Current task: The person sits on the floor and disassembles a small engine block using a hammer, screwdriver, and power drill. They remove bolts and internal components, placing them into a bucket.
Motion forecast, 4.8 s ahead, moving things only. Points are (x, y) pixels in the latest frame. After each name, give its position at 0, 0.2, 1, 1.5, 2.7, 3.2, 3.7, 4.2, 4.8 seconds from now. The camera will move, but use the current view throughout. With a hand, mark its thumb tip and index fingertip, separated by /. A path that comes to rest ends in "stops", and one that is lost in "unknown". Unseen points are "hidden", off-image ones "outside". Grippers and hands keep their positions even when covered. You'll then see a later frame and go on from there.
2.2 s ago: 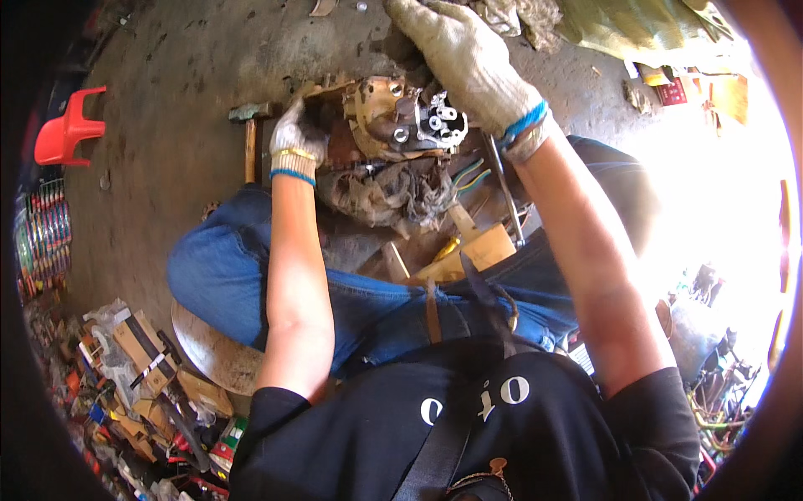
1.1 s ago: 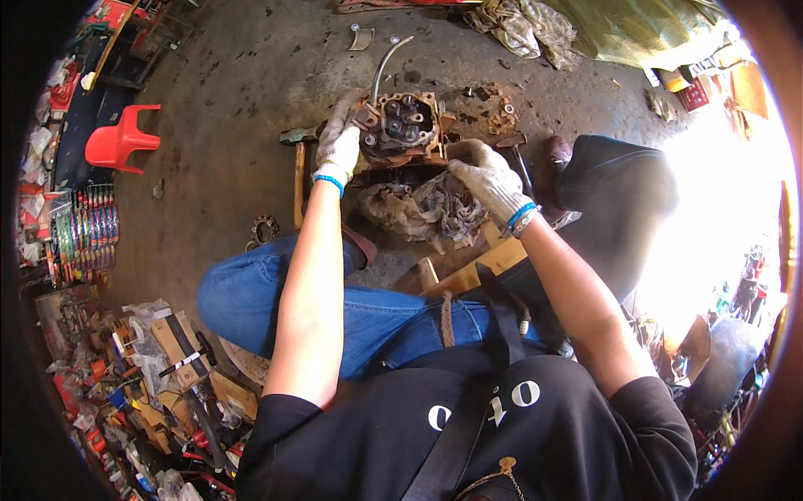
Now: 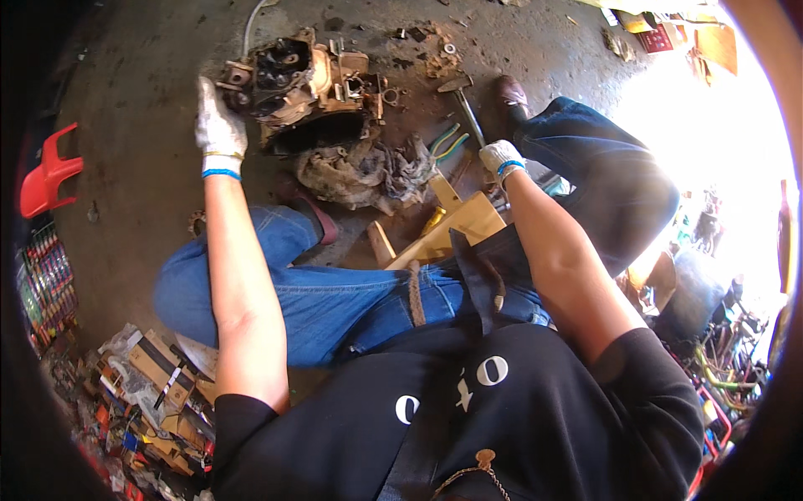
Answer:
small rusty engine block: (307, 90) (309, 89) (297, 74) (298, 74) (330, 53) (327, 50) (327, 46) (312, 68) (303, 91)
left hand: (207, 80)/(223, 72) (228, 67)/(234, 70) (255, 68)/(245, 53) (253, 71)/(245, 50) (309, 57)/(288, 23) (302, 49)/(282, 18) (297, 50)/(288, 19) (249, 47)/(242, 37) (221, 79)/(215, 71)
right hand: (488, 170)/(488, 164) (492, 180)/(497, 180) (495, 182)/(498, 186) (492, 196)/(492, 195) (472, 179)/(475, 189) (470, 184)/(476, 186) (475, 186)/(472, 190) (474, 176)/(478, 182) (466, 212)/(470, 210)

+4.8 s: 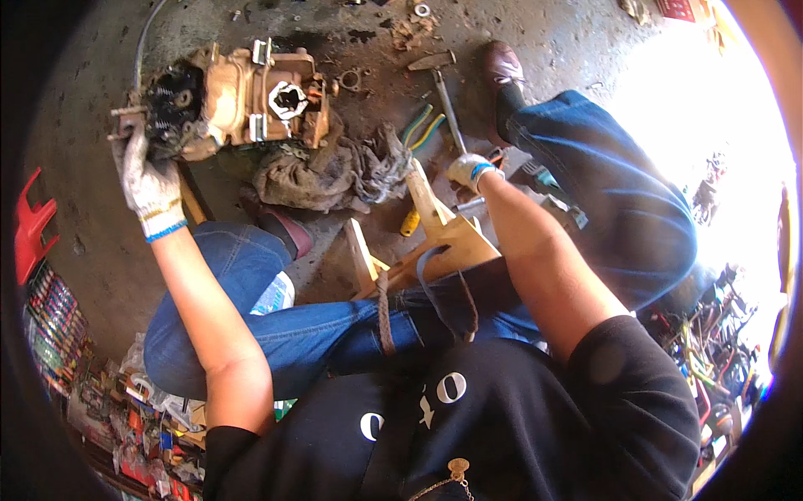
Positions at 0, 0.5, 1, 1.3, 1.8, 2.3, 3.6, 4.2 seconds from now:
small rusty engine block: (236, 103) (236, 118) (220, 115) (229, 112) (231, 140) (230, 130) (246, 138) (316, 133)
long yellow-handled screwdriver: (415, 214) (415, 214) (415, 214) (338, 154) (261, 384) (255, 363) (295, 303) (367, 296)
left hand: (136, 132)/(128, 120) (157, 150)/(142, 137) (175, 136)/(153, 114) (185, 119)/(159, 99) (208, 136)/(173, 104) (240, 140)/(182, 106) (264, 157)/(212, 108) (301, 160)/(256, 66)
right hand: (450, 184)/(455, 180) (442, 169)/(447, 169) (443, 118)/(451, 109) (363, 7)/outside (271, 255)/(287, 253) (249, 206)/(256, 201) (309, 202)/(302, 178) (389, 238)/(376, 236)

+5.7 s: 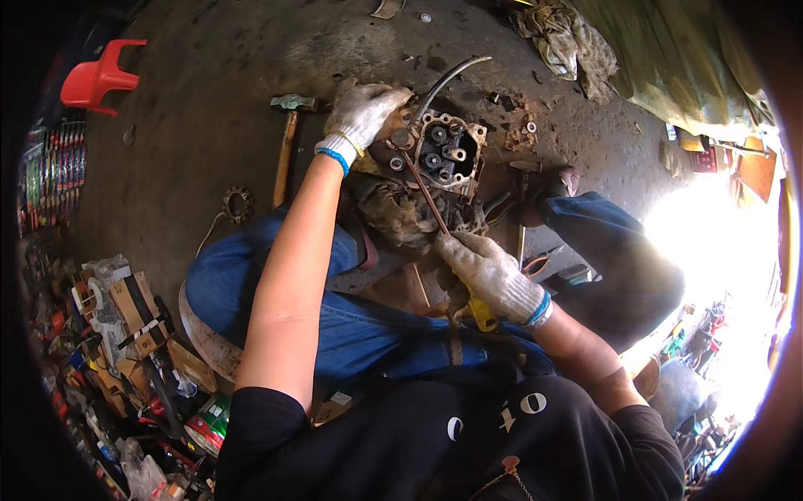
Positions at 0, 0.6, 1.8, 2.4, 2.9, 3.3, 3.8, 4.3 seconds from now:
small rusty engine block: (433, 153) (428, 147) (428, 148) (430, 151) (429, 152) (424, 143) (417, 167) (418, 140)
long yellow-handled screwdriver: (449, 240) (444, 226) (454, 225) (465, 228) (467, 225) (448, 219) (553, 111) (457, 214)
left hand: (402, 89)/(404, 101) (394, 81)/(395, 89) (398, 87)/(394, 102) (398, 96)/(387, 101) (389, 97)/(385, 111) (379, 92)/(380, 96) (387, 111)/(378, 112) (378, 81)/(379, 87)
right hand: (440, 246)/(443, 247) (433, 223)/(427, 224) (436, 216)/(432, 236) (454, 245)/(452, 247) (468, 274)/(446, 243) (449, 243)/(435, 236) (538, 125)/(543, 144) (466, 225)/(455, 244)

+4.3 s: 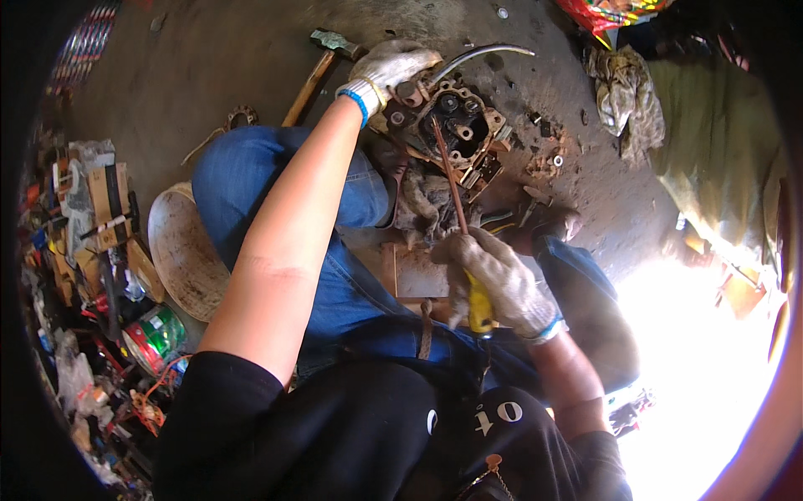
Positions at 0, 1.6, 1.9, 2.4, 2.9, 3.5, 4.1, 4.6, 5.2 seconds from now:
small rusty engine block: (449, 132) (454, 131) (460, 133) (464, 142) (477, 124) (468, 118) (435, 112) (425, 108) (419, 123)
long yellow-handled screwdriver: (463, 228) (440, 216) (433, 220) (483, 208) (454, 257) (506, 270) (501, 254) (484, 227) (466, 201)
left hand: (434, 57)/(431, 63) (449, 55)/(443, 61) (459, 64)/(449, 68) (462, 67)/(452, 74) (446, 52)/(460, 46) (433, 51)/(443, 40) (396, 27)/(407, 30) (382, 22)/(387, 28) (378, 35)/(382, 43)
right hand: (470, 245)/(449, 253) (438, 230)/(439, 216) (437, 229)/(420, 234) (498, 237)/(490, 243) (455, 274)/(449, 271) (491, 287)/(502, 258) (489, 263)/(496, 247) (473, 237)/(485, 228) (482, 265)/(482, 267)

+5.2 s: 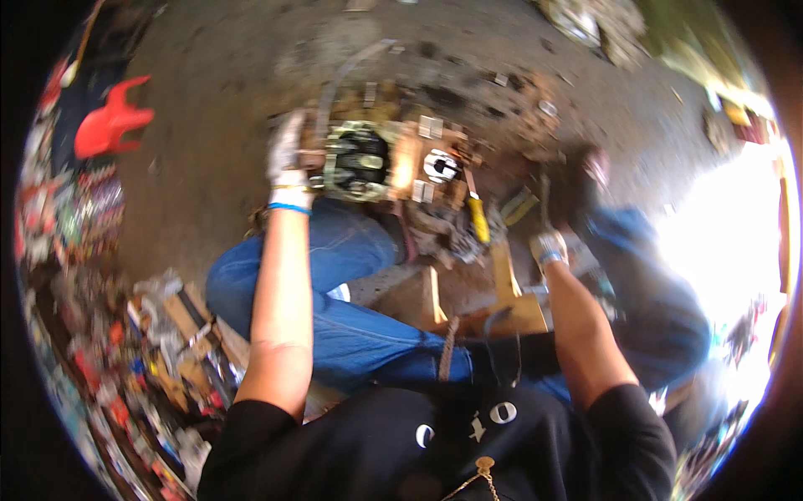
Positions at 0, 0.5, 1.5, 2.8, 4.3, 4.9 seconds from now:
metal-handled hammer: (545, 200) (537, 191) (318, 312) (322, 311) (339, 308) (321, 345)
left hand: (297, 110)/(308, 111) (297, 110)/(310, 102) (375, 137)/(353, 106) (369, 141)/(352, 109) (366, 137)/(346, 98) (354, 139)/(350, 100)
right hand: (534, 245)/(536, 246) (538, 215)/(539, 214) (423, 225)/(431, 214) (426, 229)/(440, 203) (423, 226)/(453, 195) (437, 254)/(451, 236)

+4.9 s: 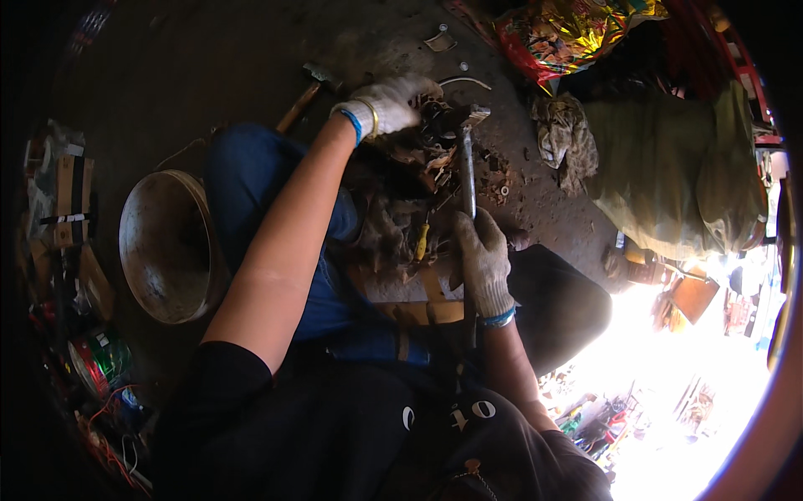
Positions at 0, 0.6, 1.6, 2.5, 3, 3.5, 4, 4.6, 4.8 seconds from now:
metal-handled hammer: (469, 190) (471, 178) (462, 178) (488, 172) (508, 160) (465, 178) (490, 176) (480, 193) (480, 202)
right hand: (459, 216)/(456, 216) (462, 202)/(461, 200) (454, 195)/(461, 196) (470, 191)/(467, 193) (482, 188)/(481, 186) (461, 190)/(467, 194) (475, 194)/(472, 199) (466, 216)/(463, 224) (466, 225)/(462, 234)

